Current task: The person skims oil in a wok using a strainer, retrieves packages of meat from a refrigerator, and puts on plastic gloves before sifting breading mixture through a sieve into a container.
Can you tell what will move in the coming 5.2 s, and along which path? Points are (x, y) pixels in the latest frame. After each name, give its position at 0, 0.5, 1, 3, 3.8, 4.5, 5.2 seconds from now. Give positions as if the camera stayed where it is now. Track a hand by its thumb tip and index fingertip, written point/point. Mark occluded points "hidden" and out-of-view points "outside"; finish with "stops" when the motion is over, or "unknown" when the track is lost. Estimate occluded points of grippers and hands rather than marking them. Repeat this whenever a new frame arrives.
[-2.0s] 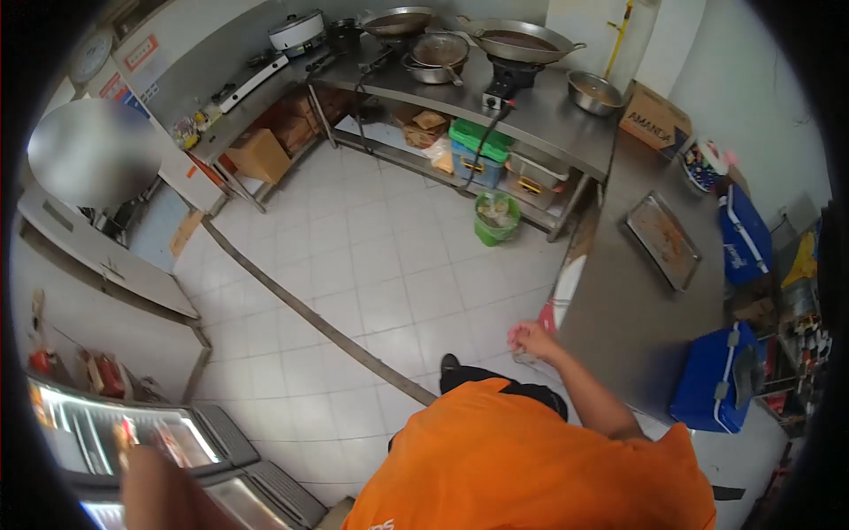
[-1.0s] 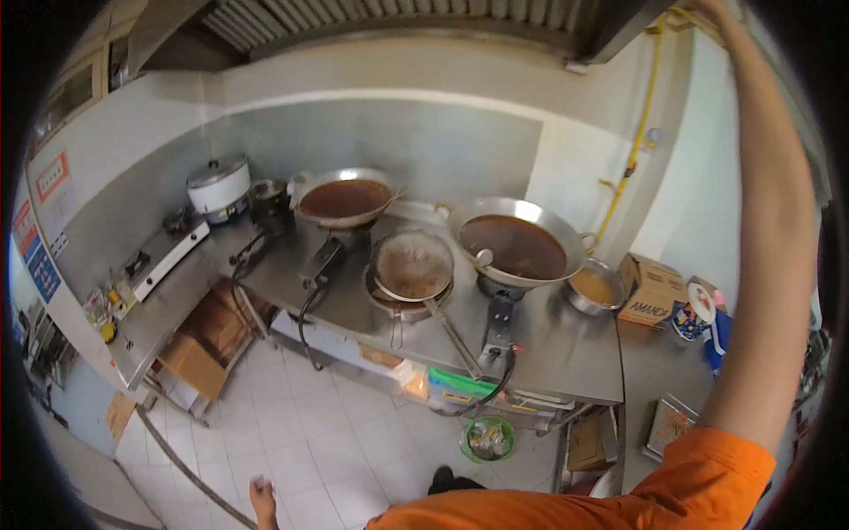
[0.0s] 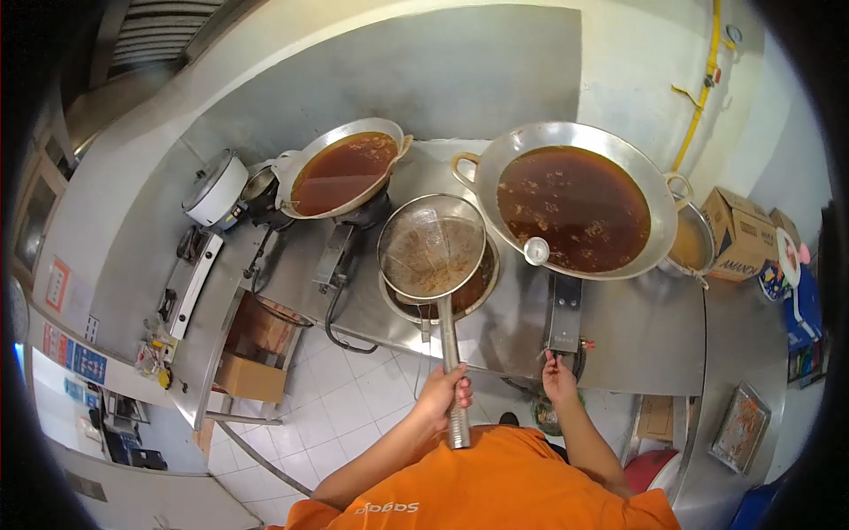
large long-handled mesh strainer: (431, 248) (406, 234) (411, 219) hidden (429, 262) (443, 245) (442, 245)
small fine-mesh skimmer: (423, 303) (423, 303) (423, 303) hidden (520, 145) (599, 212) (503, 184)
left hand: (461, 361)/(461, 364) (346, 355)/(353, 355) (320, 343)/(330, 342) unknown

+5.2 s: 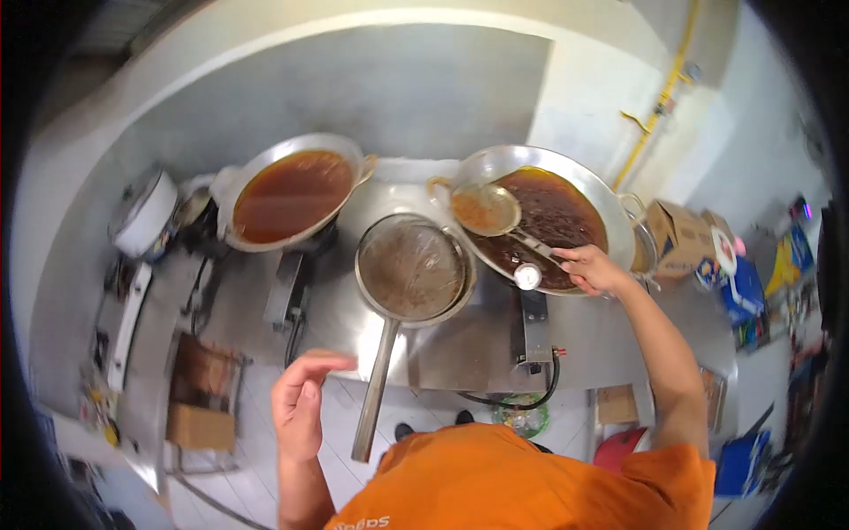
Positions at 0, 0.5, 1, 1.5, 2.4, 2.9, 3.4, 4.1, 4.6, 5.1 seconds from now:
small fine-mesh skimmer: (486, 211) (405, 264) (450, 176) (608, 206) (491, 213) (443, 214) (417, 266) (606, 207) (542, 247) (476, 195)
left hand: (301, 383)/(345, 366) (230, 508)/(288, 517) (346, 440)/(350, 441) (340, 460)/(341, 462) (350, 467)/(352, 467) (351, 452)/(352, 451) (347, 466)/(349, 468) (345, 451)/(349, 452) (354, 463)/(359, 460) (346, 458)/(349, 458)
right hand: (565, 264)/(555, 247) (503, 325)/(480, 301) (551, 290)/(534, 258) (632, 260)/(632, 256) (559, 272)/(550, 255) (537, 302)/(521, 273) (501, 344)/(484, 317) (637, 257)/(636, 255) (569, 277)/(560, 267) (556, 266)/(546, 246)

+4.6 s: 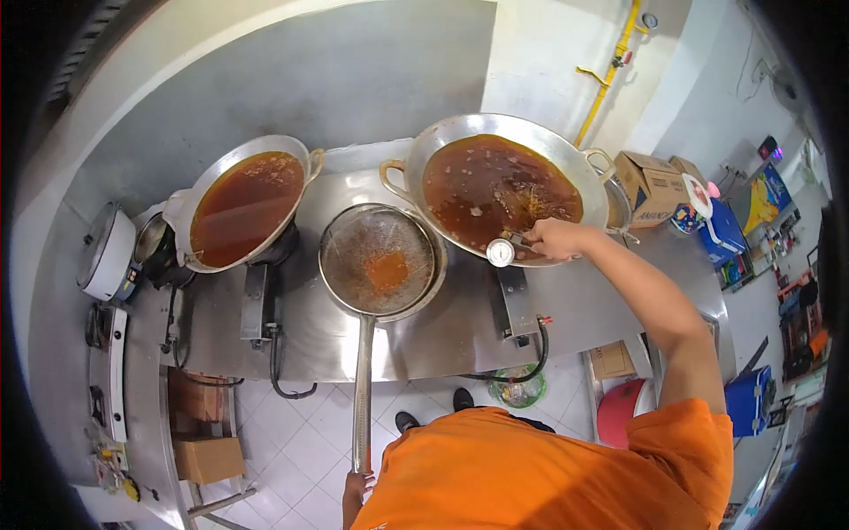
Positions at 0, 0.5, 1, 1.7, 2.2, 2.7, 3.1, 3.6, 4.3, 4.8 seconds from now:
small fine-mesh skimmer: (511, 219) (432, 175) (379, 253) (557, 142) (529, 199) (451, 177) (447, 182) (380, 257) (525, 131) (566, 198)
left hand: (361, 465)/(366, 461) (353, 462)/(356, 461) (365, 465)/(367, 466) (355, 461)/(358, 463) (351, 468)/(356, 465) (369, 481)/(367, 477) (350, 461)/(353, 456) (374, 467)/(372, 466) (367, 461)/(363, 459) (362, 454)/(362, 454)
right hand: (544, 246)/(533, 236) (529, 238)/(515, 218) (479, 318)/(456, 293) (602, 201)/(598, 190) (564, 227)/(563, 226) (520, 228)/(507, 211) (540, 234)/(525, 216) (499, 315)/(470, 288) (586, 197)/(577, 178) (606, 249)/(602, 247)

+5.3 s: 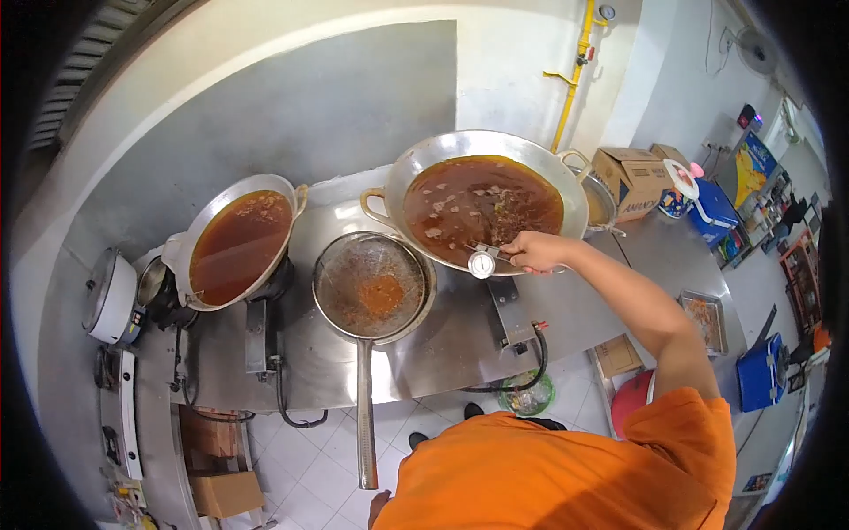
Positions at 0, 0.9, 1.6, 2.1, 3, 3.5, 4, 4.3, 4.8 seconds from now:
small fine-mesh skimmer: (491, 225) (363, 301) (522, 161) (526, 220) (408, 196) (389, 292) hidden hidden hidden
left hand: (398, 491)/(392, 483) (396, 500)/(391, 500) (376, 482)/(375, 481) (370, 484)/(374, 483) (371, 468)/(372, 471) (375, 437)/(374, 444) (437, 456)/(430, 458) (543, 502)/(538, 503) outside
right hand: (518, 258)/(499, 247) (480, 332)/(451, 315) (580, 201)/(575, 197) (578, 254)/(575, 254) (510, 253)/(493, 232) (407, 359)/(407, 349) (528, 502)/(532, 500) outside outside

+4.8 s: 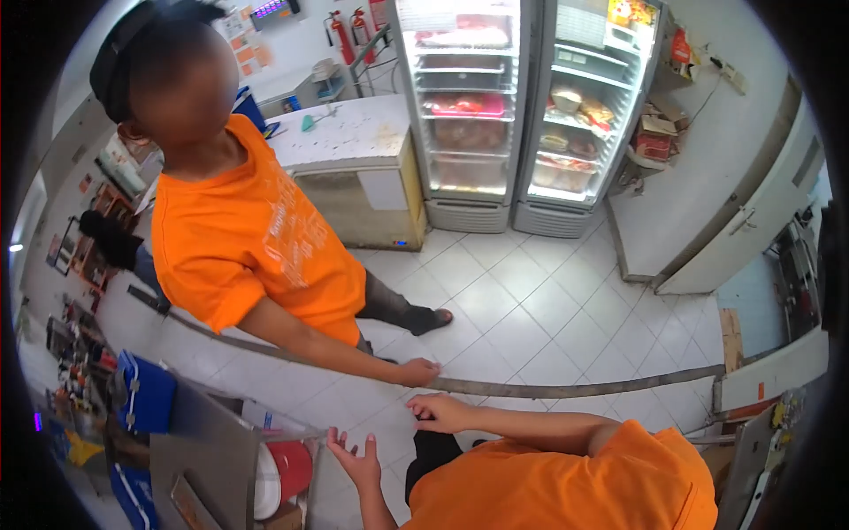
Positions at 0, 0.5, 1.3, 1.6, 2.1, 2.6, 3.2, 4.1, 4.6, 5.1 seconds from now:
glass refrigerator door: (584, 106) (584, 106) (584, 106) (584, 106) (587, 60) (586, 57) (614, 60) (699, 129) (681, 128) (681, 128)
left hand: (371, 435)/(337, 424) (432, 321)/(421, 306) (559, 232)/(560, 231) (560, 149)/(556, 137) (540, 68)/(537, 72) (538, 72)/(538, 78) (591, 138)/(582, 124) (616, 159)/(614, 157) (571, 107)/(568, 121) (576, 105)/(574, 108)
right hand: (416, 422)/(411, 405) (447, 347)/(443, 341) (578, 337)/(569, 336) (605, 289)/(605, 294) (627, 259)/(628, 265) (626, 246)/(627, 253) (631, 182)/(631, 185) (681, 179)/(694, 185) (628, 215)/(633, 235) (625, 170)/(635, 180)

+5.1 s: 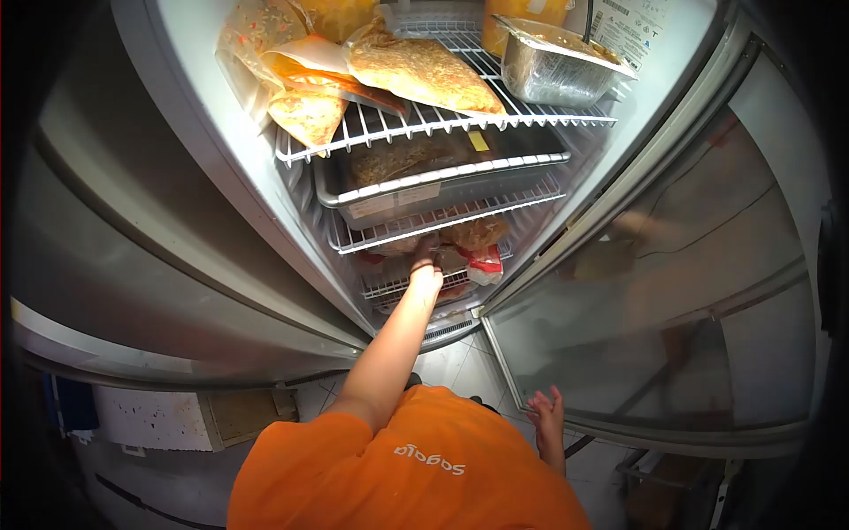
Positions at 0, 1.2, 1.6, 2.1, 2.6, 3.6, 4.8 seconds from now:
clear plastic package of pale meat: (402, 244) hidden (408, 265) (400, 280) (463, 317) (508, 32) (487, 58)
left hand: (429, 232)/(426, 229) (374, 237)/(373, 236) (380, 259)/(365, 251) (381, 295)/(370, 306) (423, 342)/(441, 334) (350, 55)/(388, 23) (458, 329)/(454, 302)
right hand: (538, 396)/(553, 382) (431, 214)/(432, 199) (430, 239)/(429, 225) (425, 287)/(426, 280) (482, 354)/(491, 351) (707, 110)/(669, 80) (484, 298)/(491, 291)

